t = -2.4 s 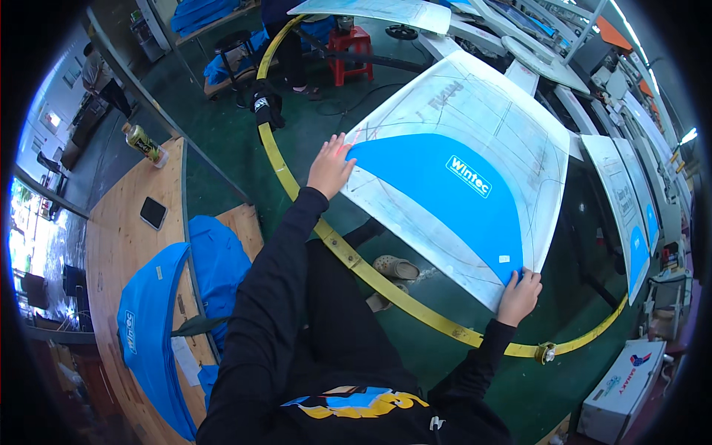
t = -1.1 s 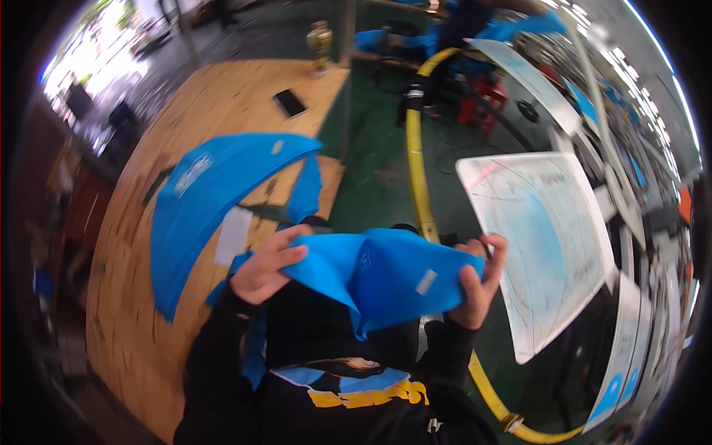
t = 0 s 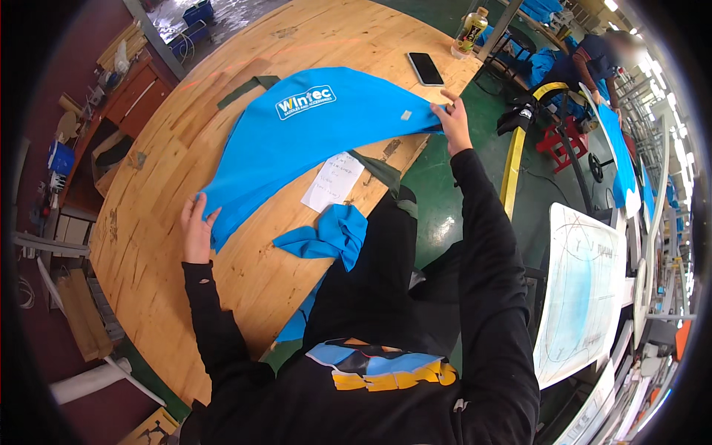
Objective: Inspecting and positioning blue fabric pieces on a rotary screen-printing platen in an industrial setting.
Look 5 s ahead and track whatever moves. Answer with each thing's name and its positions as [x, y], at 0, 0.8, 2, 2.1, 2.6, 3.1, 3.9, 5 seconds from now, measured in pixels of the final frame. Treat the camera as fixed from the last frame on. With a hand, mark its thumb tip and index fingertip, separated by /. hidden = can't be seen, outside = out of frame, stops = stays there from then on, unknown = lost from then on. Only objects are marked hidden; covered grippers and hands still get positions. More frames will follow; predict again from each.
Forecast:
blue Wintec fabric panel: [306, 128] [316, 100] [334, 166] [322, 103] [307, 124] [318, 121] [324, 117] [325, 116]
left hand: [196, 197]/[201, 195] [134, 164]/[146, 150] [154, 172]/[164, 161] [144, 155]/[153, 146] [197, 196]/[198, 197] [201, 202]/[200, 197] [315, 111]/[314, 99] unknown
right hand: [431, 103]/[440, 89] [471, 44]/[481, 34] [483, 72]/[483, 64] [476, 56]/[476, 50] [435, 105]/[434, 101] [441, 102]/[441, 99] [349, 77]/[352, 78] [366, 114]/[367, 91]

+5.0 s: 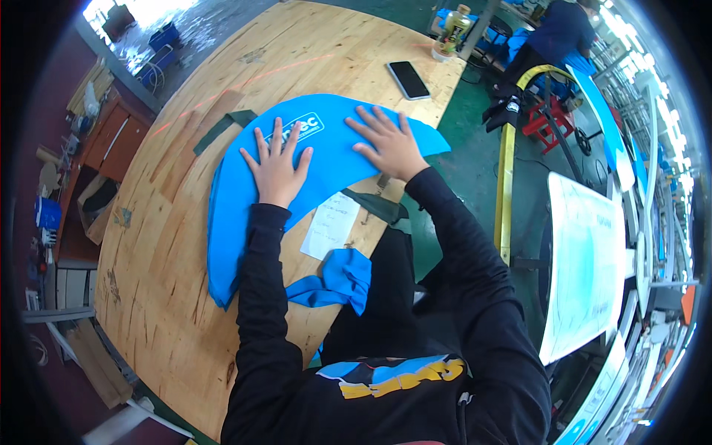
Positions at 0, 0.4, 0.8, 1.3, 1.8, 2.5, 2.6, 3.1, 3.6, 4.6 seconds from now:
blue Wintec fabric panel: hidden [578, 426] [578, 426] [590, 319] [605, 316] [566, 333] [520, 336] [450, 334] [307, 148] [306, 171]
right hand: [361, 142]/[359, 115] [483, 210]/[490, 191] [522, 324]/[528, 316] [542, 384]/[547, 386] [560, 357]/[563, 356] [543, 337]/[547, 332] [526, 329]/[527, 322] [541, 202]/[534, 187] [445, 87]/[440, 82] [428, 125]/[427, 119]

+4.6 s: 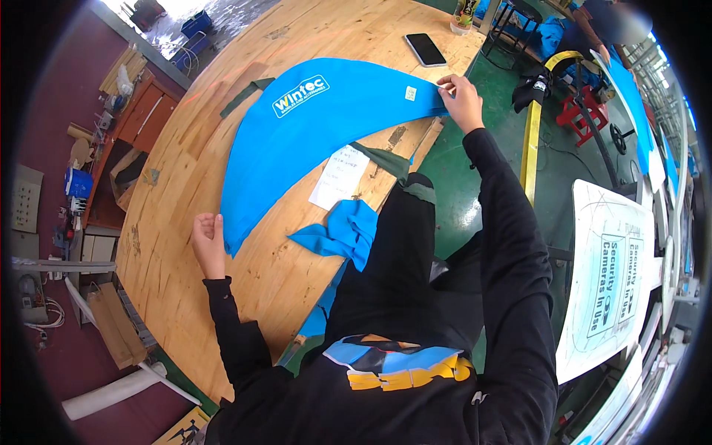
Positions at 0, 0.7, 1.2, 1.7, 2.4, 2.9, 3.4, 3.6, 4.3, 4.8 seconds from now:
crumpled blue cloth scrap: [344, 231] [344, 231] [344, 231] [344, 231] [347, 234] [401, 269] [481, 268] [474, 266] [445, 185] [441, 190]
left hand: [217, 214]/[212, 217] [279, 208]/[265, 186] [276, 209]/[266, 188] [276, 209]/[265, 190] [335, 261]/[321, 231] [400, 272]/[399, 258] [411, 192]/[426, 182] [402, 189]/[411, 180] [446, 181]/[435, 183] [443, 170]/[438, 171]
right hand: [439, 90]/[438, 84] [312, 67]/[316, 56] [311, 67]/[313, 57] [345, 69]/[354, 48] [426, 230]/[423, 223] [408, 282]/[411, 256] [503, 272]/[487, 254] [502, 261]/[478, 244] [462, 166]/[446, 169] [437, 201]/[435, 205]

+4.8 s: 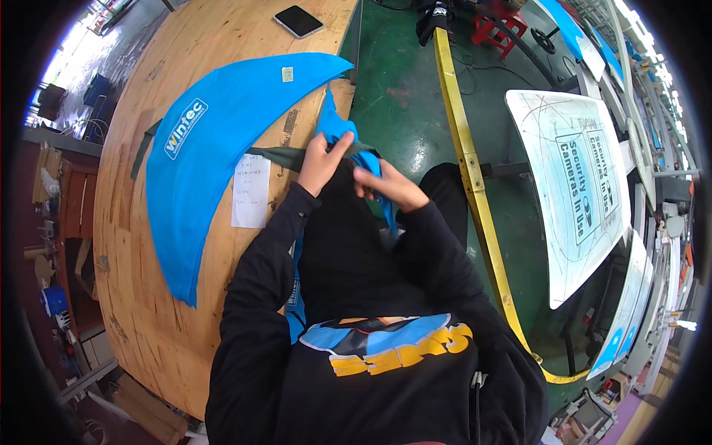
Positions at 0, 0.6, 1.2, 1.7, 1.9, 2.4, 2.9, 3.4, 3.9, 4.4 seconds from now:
crumpled blue cloth scrap: [358, 156] [370, 166] [354, 161] [355, 160] [358, 159] [363, 162] [361, 162] [368, 149] [382, 140] [424, 157]
left hand: [350, 135]/[347, 137] [355, 142]/[343, 131] [352, 137]/[341, 128] [351, 137]/[340, 127] [353, 138]/[345, 128] [354, 138]/[356, 153] [359, 140]/[358, 159] [351, 135]/[349, 153] [329, 121]/[340, 136] [363, 151]/[350, 135]
right hand: [355, 170]/[357, 174] [394, 155]/[394, 145] [355, 152]/[354, 150] [364, 144]/[359, 132] [358, 159]/[358, 138] [368, 142]/[366, 145] [375, 133]/[375, 138] [423, 123]/[410, 131] [459, 124]/[449, 132] [505, 136]/[495, 134]

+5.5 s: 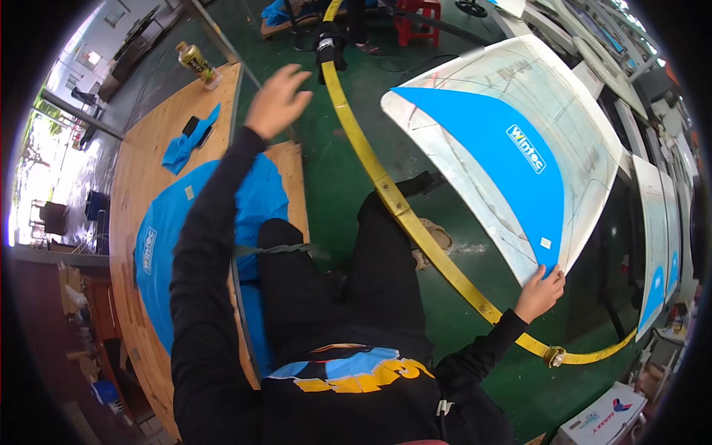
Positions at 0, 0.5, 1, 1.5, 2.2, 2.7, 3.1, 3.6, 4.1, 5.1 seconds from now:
blue Wintec fabric panel: [510, 159] [513, 159] [516, 165] [361, 233] [139, 266] [160, 257] stops
left hand: [306, 95]/[306, 75] [418, 99]/[414, 88] [497, 125]/[503, 104] [308, 215]/[311, 165] [111, 356]/[103, 344] [154, 348]/[154, 341] [170, 353]/[169, 349] [179, 358]/[175, 356] [170, 341]/[158, 333] [120, 236]/[120, 231]
right hand: [546, 267]/[559, 264] [549, 274]/[555, 276] [555, 213]/[572, 207] [435, 223]/[467, 156] [169, 81]/[167, 67] [197, 139]/[196, 136] [217, 149]/[217, 147] [229, 153]/[228, 147] [205, 195]/[190, 177] [381, 253]/[380, 231]

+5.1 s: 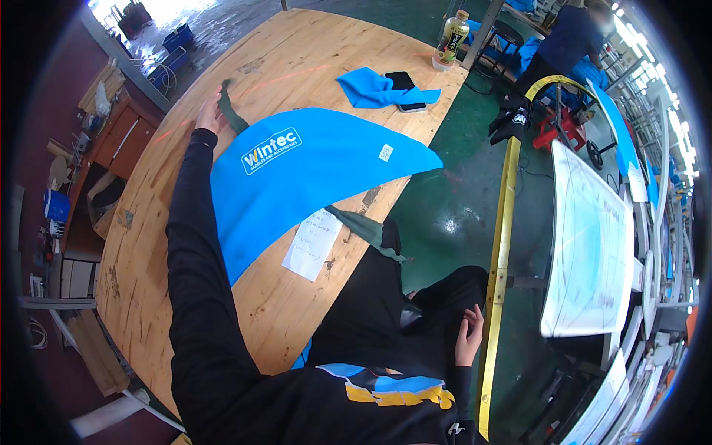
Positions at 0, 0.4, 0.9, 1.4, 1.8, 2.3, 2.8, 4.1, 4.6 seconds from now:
blue Wintec fabric panel: outside outside outside [607, 353] [615, 383] [622, 401] [565, 345] [267, 195] [283, 202]
left hand: [220, 93]/[222, 89] [215, 92]/[215, 90] [457, 99]/[467, 77] [562, 243]/[571, 230] [557, 230]/[562, 222] [575, 307]/[567, 305] [524, 335]/[517, 327] [170, 252]/[178, 246] [196, 265]/[194, 260]
right hand: [466, 321]/[478, 305] [460, 318]/[469, 303] [469, 328]/[476, 317] [540, 394]/[546, 396] [538, 389]/[542, 393] [562, 362]/[562, 364] [554, 337]/[568, 335] [419, 111]/[414, 106] [421, 132]/[417, 128]

